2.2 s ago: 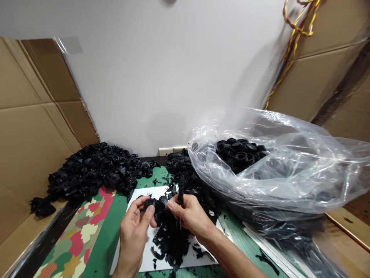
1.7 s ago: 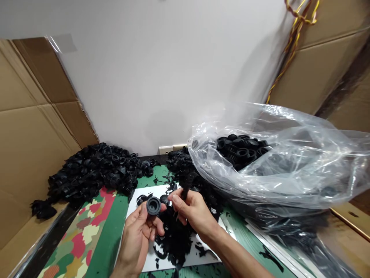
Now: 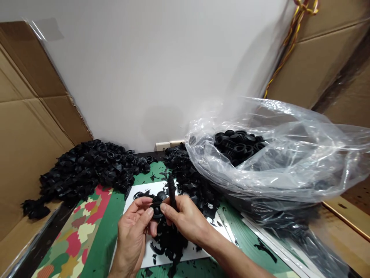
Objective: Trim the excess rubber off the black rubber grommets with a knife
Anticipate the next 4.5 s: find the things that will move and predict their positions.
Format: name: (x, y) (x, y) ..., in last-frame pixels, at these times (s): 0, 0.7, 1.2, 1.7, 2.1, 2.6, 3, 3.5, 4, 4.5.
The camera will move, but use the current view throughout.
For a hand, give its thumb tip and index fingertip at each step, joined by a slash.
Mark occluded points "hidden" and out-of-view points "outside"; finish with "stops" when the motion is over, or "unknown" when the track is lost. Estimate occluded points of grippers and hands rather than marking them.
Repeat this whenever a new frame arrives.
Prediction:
black-handled trimming knife: (172, 194) (176, 191) (176, 196) (181, 193) (181, 194) (181, 194) (184, 188) (186, 189) (185, 191) (188, 187)
black rubber grommet: (157, 209) (161, 208) (163, 208) (166, 207) (167, 207) (168, 206) (169, 203) (169, 203) (168, 201) (172, 202)
left hand: (155, 207)/(151, 201) (158, 213)/(157, 211) (162, 209)/(164, 211) (163, 207)/(164, 208) (165, 208)/(167, 210) (166, 206)/(167, 209) (167, 203)/(166, 206) (169, 201)/(165, 202) (171, 197)/(167, 198) (175, 200)/(173, 196)
right hand: (162, 206)/(164, 217) (162, 202)/(162, 200) (162, 206)/(160, 203) (166, 201)/(165, 200) (167, 203)/(165, 201) (167, 201)/(165, 200) (170, 197)/(168, 196) (171, 195)/(169, 194) (169, 196)/(167, 193) (175, 193)/(173, 192)

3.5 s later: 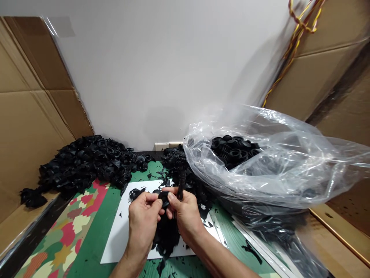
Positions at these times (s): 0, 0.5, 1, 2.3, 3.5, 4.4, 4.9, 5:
black-handled trimming knife: (181, 188) (180, 189) (183, 186) (179, 187) (179, 187) (176, 190) stops
black rubber grommet: (164, 200) (163, 198) (166, 199) (163, 199) (161, 203) (160, 206) stops
left hand: (164, 198)/(160, 199) (166, 194)/(162, 194) (170, 197)/(168, 194) (157, 199)/(161, 200) (148, 200)/(143, 219) (154, 208)/(157, 207) (155, 208)/(158, 219) (155, 207)/(158, 218)
right hand: (166, 192)/(164, 191) (164, 192)/(163, 190) (170, 190)/(168, 190) (167, 194)/(166, 191) (165, 197)/(166, 196) (161, 201)/(164, 198) stops

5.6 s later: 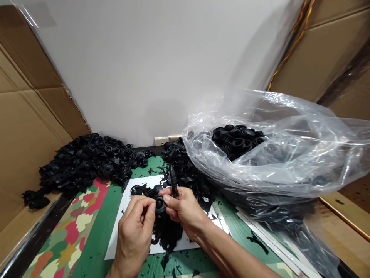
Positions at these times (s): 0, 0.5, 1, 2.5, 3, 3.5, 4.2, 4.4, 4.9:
black rubber grommet: (160, 205) (161, 205) (161, 203) (163, 200) (164, 198) (161, 198) (156, 202) (155, 201) (157, 204)
left hand: (152, 204)/(156, 208) (155, 205)/(158, 211) (136, 200)/(135, 217) (167, 198)/(165, 192) (166, 200)/(162, 192) (157, 196)/(156, 194) (154, 198)/(148, 194) (155, 198)/(148, 195) (156, 199)/(153, 196)
right hand: (160, 197)/(164, 194) (160, 198)/(162, 195) (162, 195)/(164, 193) (166, 190)/(167, 190) (166, 189)/(167, 189) (162, 190)/(164, 189) (159, 196)/(161, 192) (159, 201)/(159, 193) (161, 203)/(160, 198)

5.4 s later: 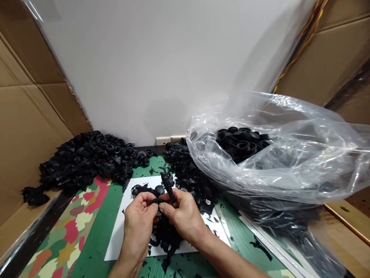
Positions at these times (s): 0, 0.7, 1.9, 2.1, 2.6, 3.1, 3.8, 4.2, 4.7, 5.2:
black-handled trimming knife: (169, 191) (170, 190) (177, 186) (177, 186) (179, 185) (177, 185) (176, 185) (175, 185) (172, 187) (172, 194)
black rubber grommet: (157, 205) (159, 207) (166, 204) (166, 203) (167, 203) (164, 202) (161, 202) (159, 205) (157, 208) (94, 209)
left hand: (160, 203)/(154, 199) (163, 204)/(159, 198) (170, 205)/(165, 194) (168, 203)/(162, 195) (169, 204)/(164, 194) (164, 205)/(161, 194) (158, 203)/(158, 193) (151, 198)/(154, 194) (160, 202)/(162, 196) (91, 210)/(95, 201)
right hand: (161, 206)/(159, 202) (164, 202)/(159, 202) (168, 198)/(164, 197) (168, 197)/(165, 197) (169, 197)/(166, 197) (167, 194)/(166, 194) (164, 194)/(165, 195) (163, 195)/(163, 197) (160, 198)/(160, 200) (158, 201)/(159, 202)

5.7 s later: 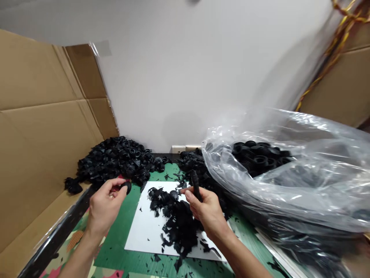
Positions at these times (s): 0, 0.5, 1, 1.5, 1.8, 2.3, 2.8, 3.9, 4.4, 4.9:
black-handled trimming knife: (196, 188) (219, 167) (237, 160) (196, 175) (192, 186) (188, 192) (205, 179) (178, 186) (180, 179) (178, 181)
black rubber grommet: (126, 188) (208, 175) hidden hidden hidden hidden hidden hidden hidden hidden
black rubber grommet: hidden hidden (163, 192) (166, 190) (166, 193) (170, 194) (163, 188) (165, 198) (159, 192) (151, 188)
left hand: (131, 189)/(131, 184) (179, 177)/(179, 178) (165, 190)/(162, 187) (168, 189)/(164, 185) (169, 192)/(164, 188) (170, 194)/(165, 190) (163, 187)/(158, 183) (171, 202)/(171, 205) (163, 194)/(160, 181) (149, 182)/(148, 190)
right hand: (184, 190)/(182, 194) (208, 168)/(205, 165) (224, 160)/(218, 159) (182, 177)/(183, 182) (178, 186)/(176, 185) (179, 188)/(176, 192) (192, 177)/(190, 182) (172, 193)/(174, 196) (175, 183)/(176, 187) (173, 185)/(172, 187)

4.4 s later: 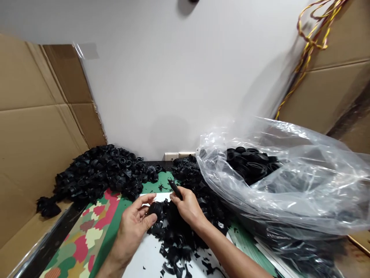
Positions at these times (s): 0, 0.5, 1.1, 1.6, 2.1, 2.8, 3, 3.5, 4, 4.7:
black-handled trimming knife: (176, 192) (174, 195) (162, 205) (163, 199) (181, 192) (185, 186) (184, 193) (167, 206) (191, 189) (164, 210)
black rubber grommet: (155, 211) (144, 206) (150, 210) (154, 217) (161, 212) (158, 220) (155, 208) (159, 212) (145, 205) (159, 215)
left hand: (159, 212)/(155, 197) (142, 198)/(141, 207) (153, 207)/(150, 210) (159, 217)/(160, 218) (165, 217)/(161, 205) (164, 219)/(164, 213) (152, 204)/(161, 203) (156, 205)/(159, 211) (144, 204)/(146, 203) (156, 211)/(157, 206)
right hand: (171, 196)/(173, 201) (169, 199)/(168, 201) (158, 203)/(158, 213) (162, 204)/(164, 210) (175, 193)/(172, 197) (181, 190)/(180, 196) (180, 192)/(176, 197) (165, 205)/(159, 206) (184, 186)/(186, 195) (166, 208)/(162, 211)

